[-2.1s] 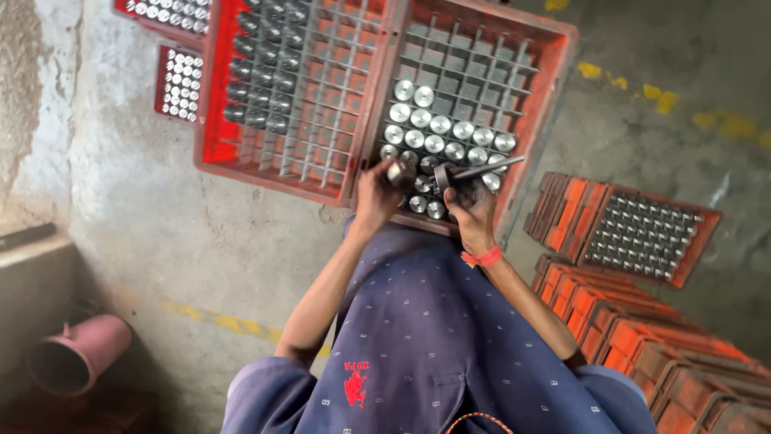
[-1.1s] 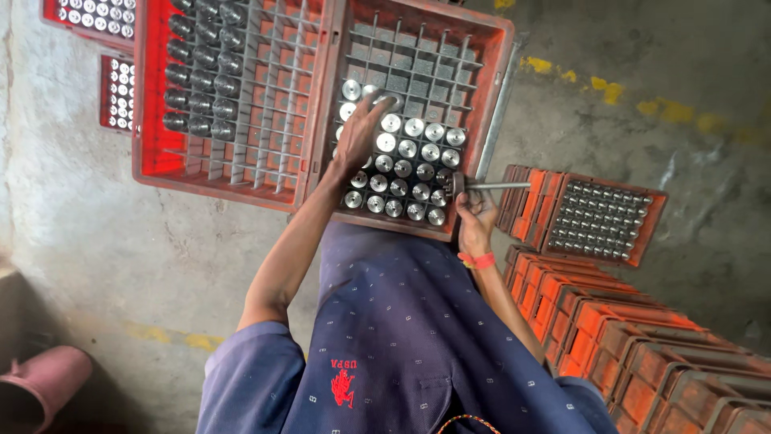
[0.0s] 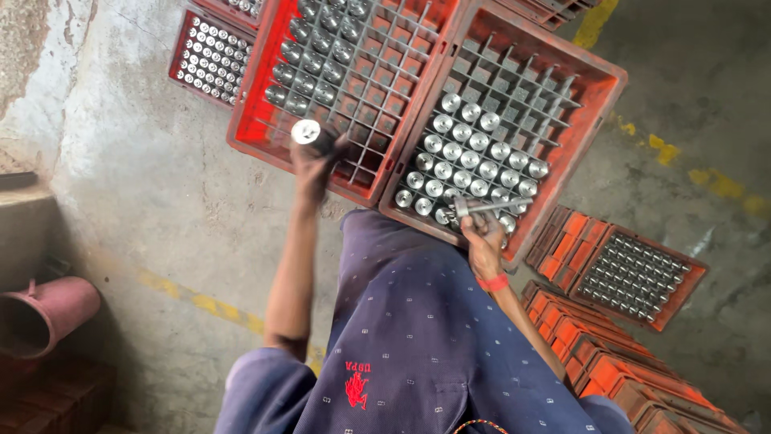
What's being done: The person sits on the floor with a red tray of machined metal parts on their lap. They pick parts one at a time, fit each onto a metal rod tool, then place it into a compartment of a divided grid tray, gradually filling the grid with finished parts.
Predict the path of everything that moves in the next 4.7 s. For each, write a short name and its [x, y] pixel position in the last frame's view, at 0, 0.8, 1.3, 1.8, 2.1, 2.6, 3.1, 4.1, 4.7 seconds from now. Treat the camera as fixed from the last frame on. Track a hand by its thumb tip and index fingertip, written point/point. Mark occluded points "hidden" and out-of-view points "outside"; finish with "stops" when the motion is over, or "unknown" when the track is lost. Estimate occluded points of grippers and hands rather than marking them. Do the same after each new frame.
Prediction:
metal rod gauge tool with round head: [482, 207] [506, 225] [552, 229] [535, 228] [506, 207] [481, 203] [495, 231] [542, 238] [499, 218]
machined steel cylinder: [310, 134] [472, 236] [506, 135] stops
machined steel cylinder: [298, 105] [298, 105] [298, 105] [298, 105] [297, 105] [370, 164] [460, 241] [528, 143] [528, 143]
machined steel cylinder: [276, 95] [276, 95] [276, 95] [276, 95] [276, 95] [276, 95] [276, 95] [276, 95] [251, 100]
left hand: [346, 138]/[330, 130] [467, 253]/[464, 219] [491, 141]/[500, 127] [298, 120]/[274, 89] [309, 110]/[293, 87] [384, 171]/[386, 162] [457, 255]/[456, 237] [348, 121]/[343, 95] [271, 111]/[249, 88]
right hand: [462, 219]/[468, 203] [487, 241]/[495, 222] [527, 233]/[540, 221] [516, 232]/[519, 225] [486, 216]/[495, 201] [462, 220]/[467, 203] [470, 252]/[479, 229] [517, 241]/[528, 229] [479, 224]/[488, 211]

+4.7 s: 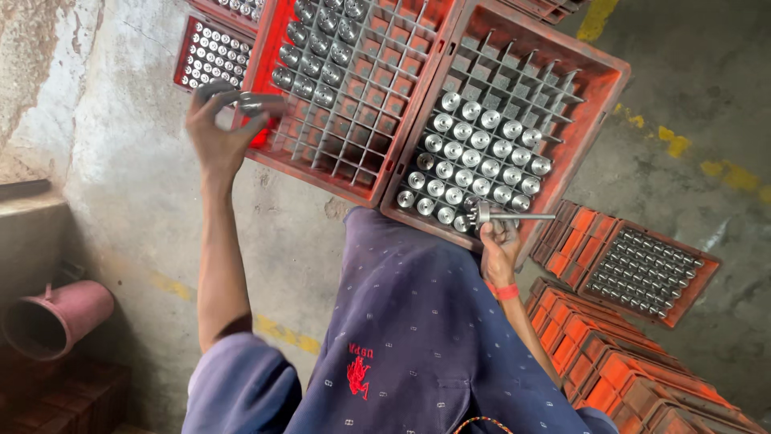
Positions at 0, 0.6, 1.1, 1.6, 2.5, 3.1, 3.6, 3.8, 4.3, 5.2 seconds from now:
metal rod gauge tool with round head: [504, 216] [493, 218] [545, 234] [562, 239] [511, 213] [485, 209] [516, 228] [513, 235] [580, 217] [530, 223]
machined steel cylinder: [251, 104] [447, 227] [477, 229] [548, 147] stops
machined steel cylinder: [324, 95] [324, 95] [324, 95] [324, 95] [311, 101] [444, 224] [474, 232] [477, 236] [451, 111] [459, 82]
left hand: [272, 114]/[249, 92] [449, 238]/[446, 209] [478, 240]/[474, 206] [524, 161]/[546, 141] [329, 108]/[303, 84] [446, 232]/[444, 218] [474, 240]/[469, 221] [476, 248]/[473, 231] [451, 117]/[435, 95] [308, 97]/[296, 76]
right hand: [483, 222]/[492, 208] [472, 237]/[477, 214] [517, 245]/[529, 224] [532, 238]/[545, 231] [488, 223]/[498, 209] [466, 229]/[472, 205] [493, 241]/[501, 220] [485, 248]/[497, 229] [549, 223]/[567, 208] [508, 228]/[518, 215]

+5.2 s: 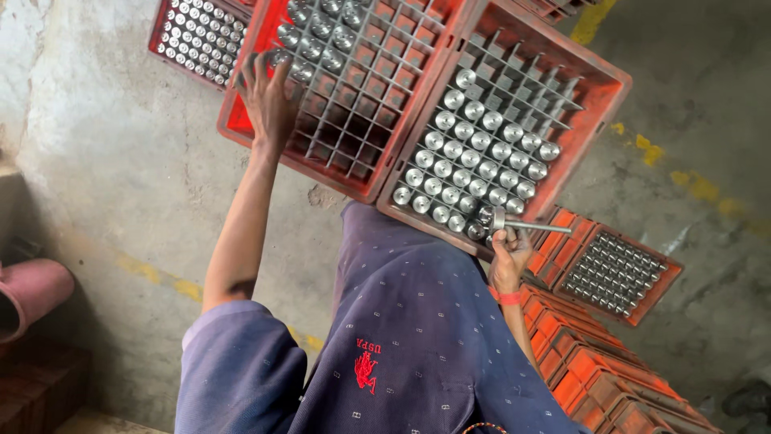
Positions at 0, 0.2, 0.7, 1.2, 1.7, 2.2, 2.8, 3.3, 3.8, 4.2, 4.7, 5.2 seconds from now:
metal rod gauge tool with round head: [518, 224] [500, 204] [473, 204] [484, 231] [555, 228] [515, 233] [489, 216] [468, 205] [486, 237] [554, 232] [516, 236] [504, 225]
machined steel cylinder: [302, 71] [303, 69] [355, 134] [449, 231] [461, 92] [473, 56] stops
machined steel cylinder: [279, 59] [279, 59] [279, 59] [279, 59] [279, 59] [279, 59] [269, 61] [402, 196] [453, 243] [452, 129] [484, 34] [484, 34]
left hand: [302, 81]/[290, 57] [315, 75]/[300, 48] [374, 140]/[368, 147] [443, 237]/[443, 221] [437, 101]/[447, 69] [408, 84]/[422, 68] [284, 66]/[261, 41] [403, 206]/[401, 184] [446, 256]/[445, 240] [449, 141]/[435, 117] [441, 72]/[454, 53] [337, 68]/[318, 30]
right hand: [497, 228]/[507, 216] [480, 216]/[489, 200] [455, 218]/[461, 202] [455, 241]/[470, 223] [524, 235]/[545, 218] [493, 240]/[505, 228] [469, 226]/[479, 212] [448, 219]/[457, 199] [459, 254]/[472, 235] [526, 235]/[540, 232] [492, 241]/[503, 229] [484, 235]/[494, 219]

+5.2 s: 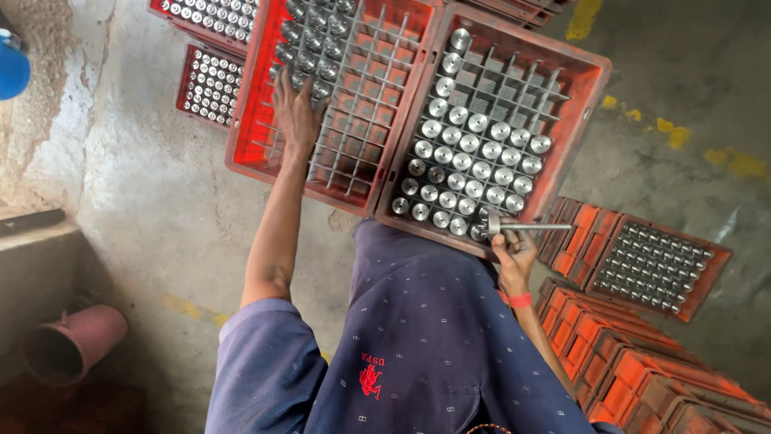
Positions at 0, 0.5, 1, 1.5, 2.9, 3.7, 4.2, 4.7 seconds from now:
metal rod gauge tool with round head: [516, 225] [484, 214] [482, 220] [541, 212] [497, 221] [490, 228] [573, 221] [540, 227]
machined steel cylinder: [320, 90] [312, 135] [447, 227] [456, 191] [467, 93] stops
machined steel cylinder: [299, 81] [299, 81] [299, 81] [299, 81] [267, 113] [454, 235] [464, 92] [472, 70]
left hand: [333, 97]/[312, 65] [333, 135]/[331, 129] [453, 237]/[448, 219] [463, 205]/[463, 184] [291, 129]/[262, 111] [447, 246]/[449, 230] [452, 104]/[458, 72] [389, 76]/[380, 31]
right hand: [496, 237]/[505, 221] [465, 227]/[472, 209] [459, 235]/[466, 214] [518, 226]/[528, 217] [480, 230]/[484, 216] [466, 246]/[475, 226] [543, 222]/[553, 216] [514, 234]/[525, 220]

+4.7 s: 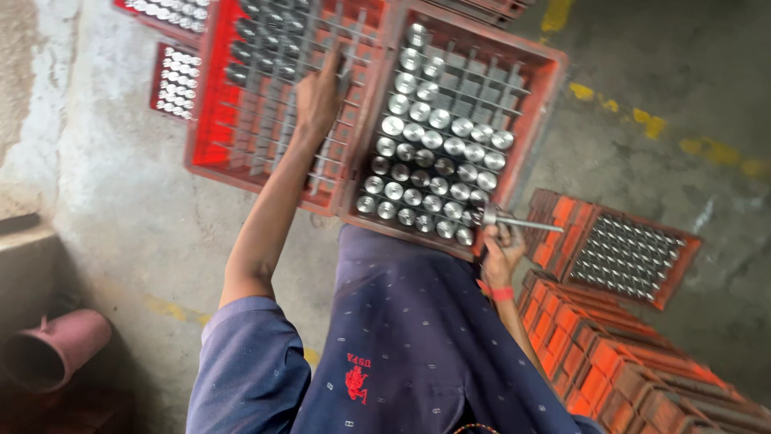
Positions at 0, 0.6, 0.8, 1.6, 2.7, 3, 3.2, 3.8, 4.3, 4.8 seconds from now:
metal rod gauge tool with round head: [511, 221] [474, 199] [482, 212] [466, 232] [528, 222] [500, 208] [468, 217] [508, 180] [462, 219] [478, 203]
machined steel cylinder: [237, 75] [237, 69] [209, 98] [428, 237] [440, 44] stops
machined steel cylinder: [287, 69] [287, 69] [287, 69] [287, 69] [287, 69] [287, 69] [287, 69] [287, 69] [282, 73] [396, 203]
left hand: [353, 72]/[340, 26] [260, 70]/[231, 53] [238, 105]/[214, 90] [427, 248]/[428, 227] [363, 166]/[349, 150] [370, 173]/[354, 164] [367, 175]/[352, 165] [303, 109]/[288, 90] [314, 82]/[294, 64] [415, 212]/[407, 194]
right hand: [486, 228]/[497, 215] [453, 208]/[461, 195] [461, 216]/[469, 204] [443, 250]/[450, 227] [515, 208]/[517, 211] [485, 192]/[481, 199] [460, 205]/[461, 208] [529, 162]/[506, 165] [451, 198]/[439, 203] [458, 183]/[461, 168]

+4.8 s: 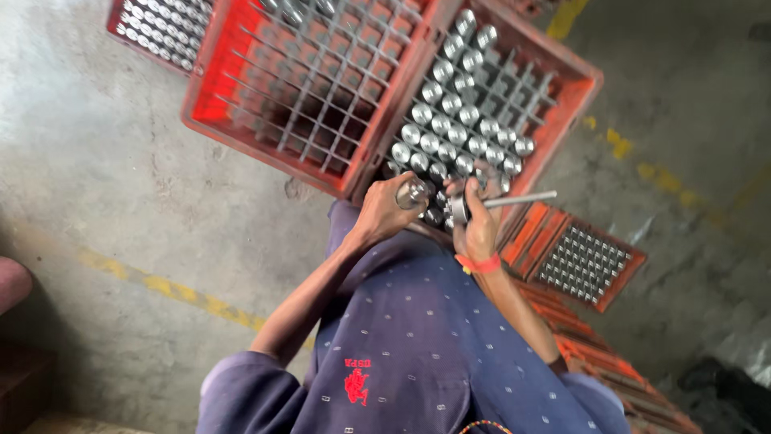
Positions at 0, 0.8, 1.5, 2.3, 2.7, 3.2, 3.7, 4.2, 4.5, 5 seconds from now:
metal rod gauge tool with round head: [487, 204] [538, 227] [530, 242] [477, 232] [478, 209] [488, 226] [525, 241] [515, 243] [501, 238] [485, 233]
machined steel cylinder: [412, 193] [454, 175] [478, 95] stops
machined steel cylinder: [292, 11] [292, 11] [292, 11] [275, 63] [414, 218] [440, 230] [474, 75] [490, 75] stops
machined steel cylinder: outside outside outside outside outside outside outside outside outside [249, 45]
left hand: [422, 203]/[416, 183] [446, 191]/[450, 161] [355, 51]/[353, 34] [289, 92]/[285, 58] [419, 232]/[414, 211] [435, 245]/[438, 220] [473, 90]/[478, 50] [375, 65]/[369, 17] [282, 19]/outside [272, 67]/[246, 36]
right hand: [471, 181]/[475, 166] [533, 204]/[539, 197] [560, 233]/[544, 227] [471, 215]/[461, 211] [473, 192]/[456, 185] [490, 210]/[473, 203] [533, 225]/[521, 215] [517, 226]/[506, 217] [506, 219]/[496, 212] [487, 216]/[475, 209]

